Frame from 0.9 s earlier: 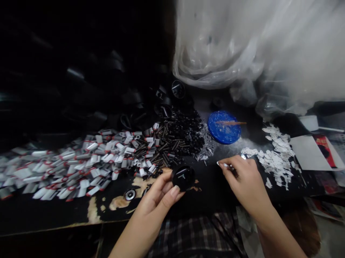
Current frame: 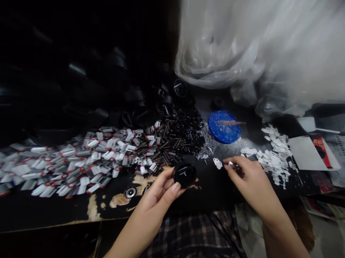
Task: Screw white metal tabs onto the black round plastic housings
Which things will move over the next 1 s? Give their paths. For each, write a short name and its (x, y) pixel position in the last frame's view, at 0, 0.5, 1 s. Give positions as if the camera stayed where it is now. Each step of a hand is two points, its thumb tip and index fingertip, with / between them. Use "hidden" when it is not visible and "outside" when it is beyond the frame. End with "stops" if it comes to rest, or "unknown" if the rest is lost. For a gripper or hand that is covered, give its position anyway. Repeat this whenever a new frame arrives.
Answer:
black round plastic housing: (184, 175) (181, 177) (177, 178)
white metal tab: hidden (193, 186) (183, 185)
small metal screwdriver: (236, 168) (205, 186) (197, 203)
left hand: (177, 179)/(179, 168) (171, 183)/(179, 171) (169, 185)/(174, 171)
right hand: (227, 165)/(224, 164) (197, 187)/(199, 191) (188, 191)/(183, 191)

